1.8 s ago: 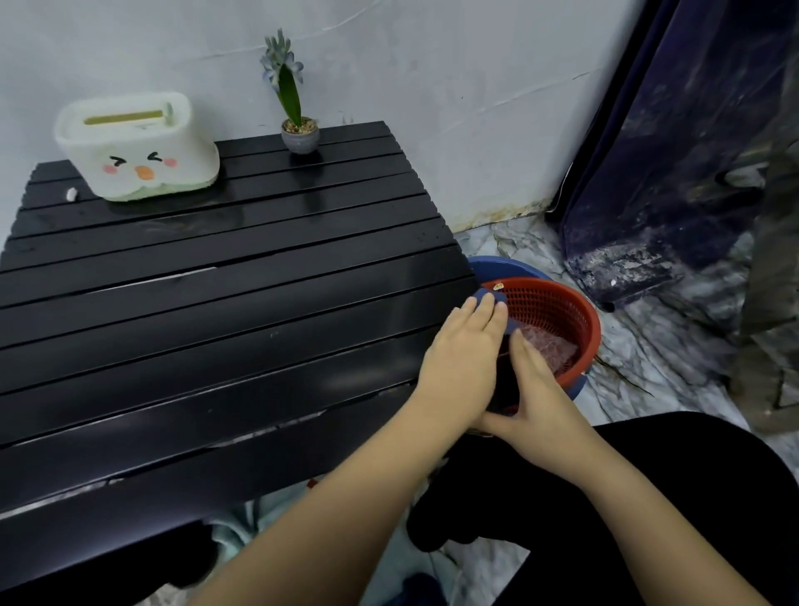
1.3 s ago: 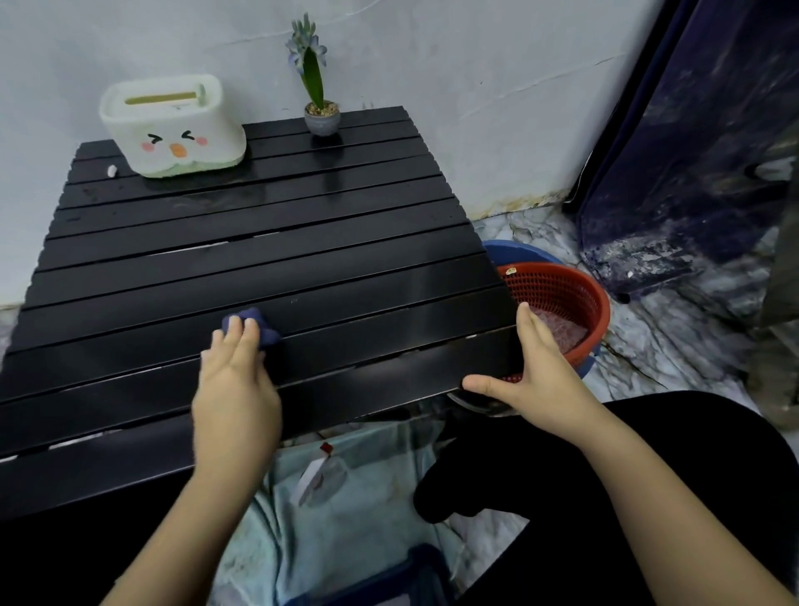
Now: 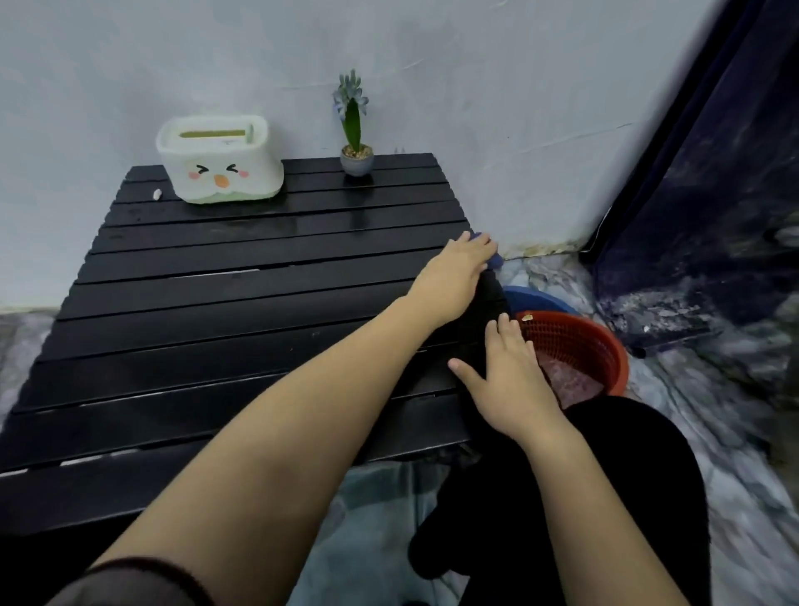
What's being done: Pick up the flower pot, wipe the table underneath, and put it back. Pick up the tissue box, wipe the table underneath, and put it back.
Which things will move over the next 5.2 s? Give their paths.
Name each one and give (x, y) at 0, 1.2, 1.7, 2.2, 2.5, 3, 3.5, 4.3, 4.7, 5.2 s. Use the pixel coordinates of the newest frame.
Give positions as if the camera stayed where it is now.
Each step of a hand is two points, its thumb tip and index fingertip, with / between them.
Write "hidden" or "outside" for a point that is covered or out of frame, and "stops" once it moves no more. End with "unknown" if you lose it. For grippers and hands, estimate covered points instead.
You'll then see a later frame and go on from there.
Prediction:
blue cloth: (491, 254) (406, 226) (145, 276) (146, 332) (174, 324) (90, 206) (153, 176) (191, 155) (209, 145) (337, 190)
white tissue box with cartoon face: (221, 160) (221, 160) (221, 160) (221, 160) (221, 160) (221, 160) (222, 155) (221, 77) (218, 63) (223, 78)
left hand: (473, 265)/(487, 255) (387, 238)/(405, 224) (126, 292)/(137, 267) (116, 370)/(145, 335) (140, 361)/(167, 315) (80, 214)/(90, 193) (157, 195)/(171, 188) (217, 184)/(230, 173) (206, 169)/(220, 153) (327, 190)/(341, 184)
right hand: (451, 353)/(494, 313) (414, 327)/(444, 284) (378, 338)/(403, 295) (347, 360)/(367, 311) (328, 341)/(355, 298) (252, 233)/(281, 193) (236, 187)/(247, 123) (235, 113)/(260, 51) (233, 98)/(261, 35) (236, 108)/(260, 49)

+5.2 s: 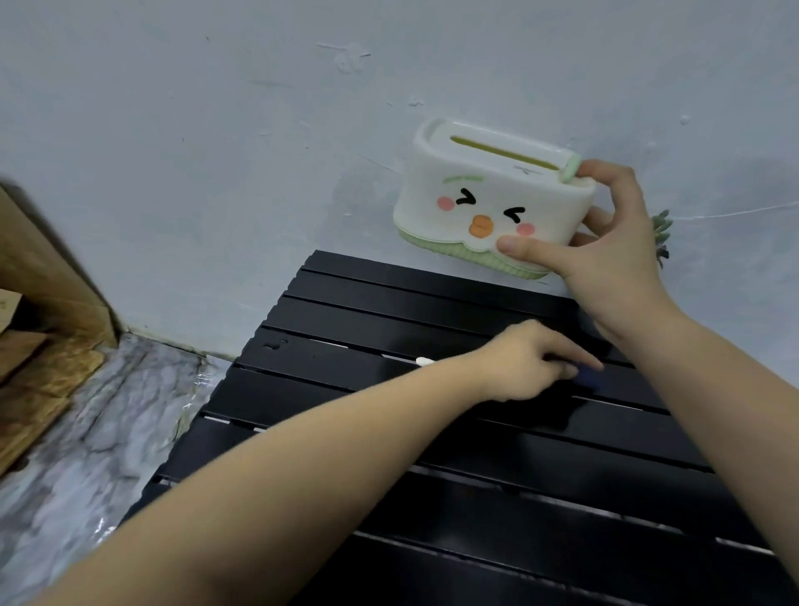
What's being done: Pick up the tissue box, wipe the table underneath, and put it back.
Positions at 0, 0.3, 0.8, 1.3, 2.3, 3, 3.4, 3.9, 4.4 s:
blue cloth: (582, 372) (329, 282) (297, 326) (368, 328) (676, 543) (471, 469) outside outside outside
white tissue box with cartoon face: (492, 199) (468, 231) (426, 274) stops
small white scrap: (424, 361) (424, 361) (424, 361) (424, 361) (676, 585) outside outside outside outside
left hand: (565, 368)/(588, 363) (313, 294)/(332, 275) (275, 330)/(301, 310) (391, 372)/(401, 346) (653, 546)/(682, 519) (449, 504)/(473, 450) outside outside outside
right hand: (503, 247)/(569, 174) (477, 277)/(533, 208) (423, 317)/(488, 245) (475, 452)/(542, 397) outside outside outside outside unknown

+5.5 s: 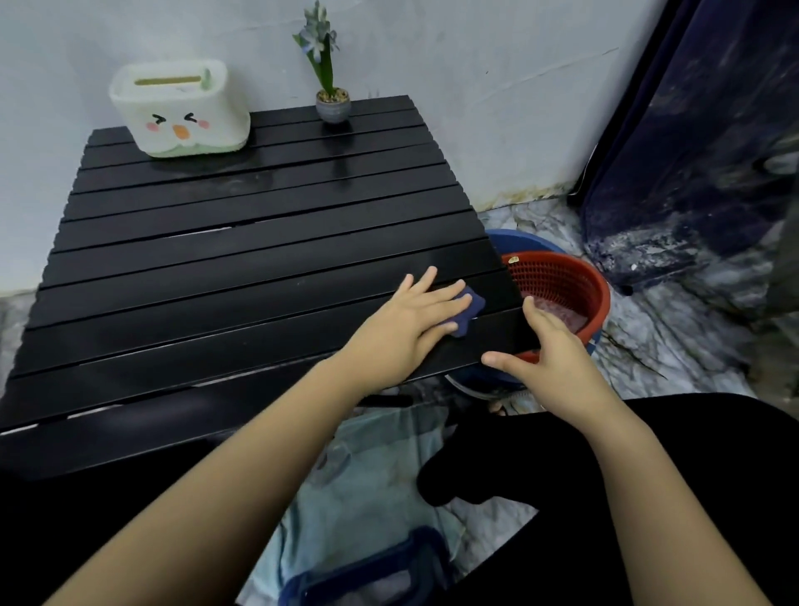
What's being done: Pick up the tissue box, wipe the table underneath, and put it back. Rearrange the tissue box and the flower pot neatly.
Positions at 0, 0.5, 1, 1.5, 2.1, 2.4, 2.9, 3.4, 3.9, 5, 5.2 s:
blue cloth: (464, 310) (234, 304) (425, 217) (327, 201) (211, 266) (91, 341) (121, 371) (108, 405) stops
white tissue box with cartoon face: (181, 109) (181, 109) (181, 109) (181, 109) (181, 109) (181, 109) (181, 109) (181, 109) (181, 109) (176, 126) (191, 164)
left hand: (446, 322)/(464, 295) (217, 327)/(225, 293) (417, 209)/(416, 197) (312, 208)/(321, 195) (185, 283)/(183, 257) (63, 364)/(54, 338) (103, 400)/(83, 370) (189, 326)/(170, 291) (177, 169)/(140, 116) (150, 177)/(107, 101) (163, 213)/(125, 142)
right hand: (486, 356)/(529, 295) (460, 319)/(508, 270) (443, 301)/(485, 259) (421, 286)/(464, 255) (318, 321)/(345, 276) (321, 326)/(346, 283) (267, 369)/(282, 318) (258, 340)/(275, 300) (196, 156)/(206, 112) (213, 159)/(208, 84) (227, 194)/(224, 124)

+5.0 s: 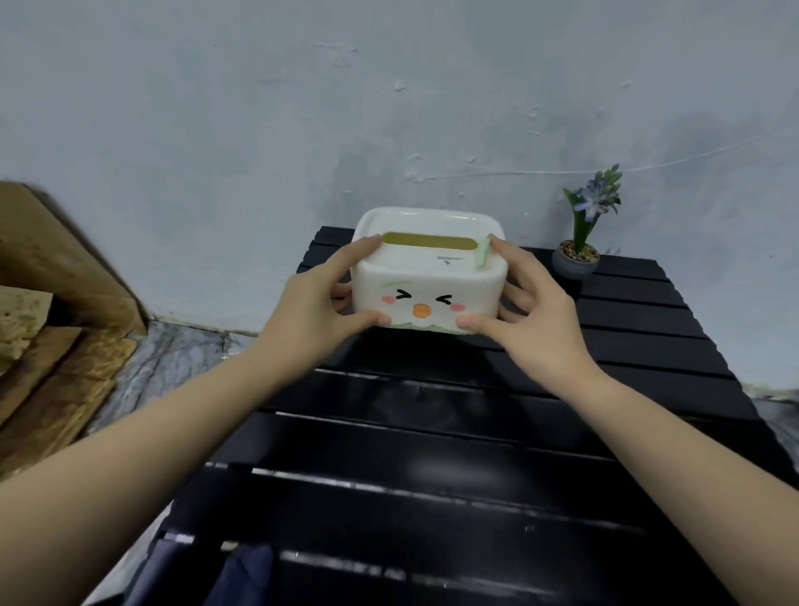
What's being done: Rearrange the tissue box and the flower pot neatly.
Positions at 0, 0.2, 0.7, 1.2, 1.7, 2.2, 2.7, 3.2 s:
white tissue box with cartoon face: (428, 271) (427, 314) stops
small gray pot with blue flower: (576, 260) (576, 260) (576, 260) (576, 260) (572, 261) (568, 327) (534, 359) (541, 363)
left hand: (384, 323)/(381, 242) (382, 367)/(380, 286) (396, 335)/(330, 245) (599, 381)/(596, 345) (589, 409)/(578, 373) (555, 447)/(549, 419) (521, 493)/(529, 461) (519, 505)/(532, 470)
right hand: (461, 323)/(488, 243) (463, 369)/(490, 289) (509, 365)/(557, 274) (623, 296)/(612, 275) (564, 272)/(554, 250) (551, 344)/(538, 308) (521, 377)/(507, 337) (530, 411)/(527, 351)

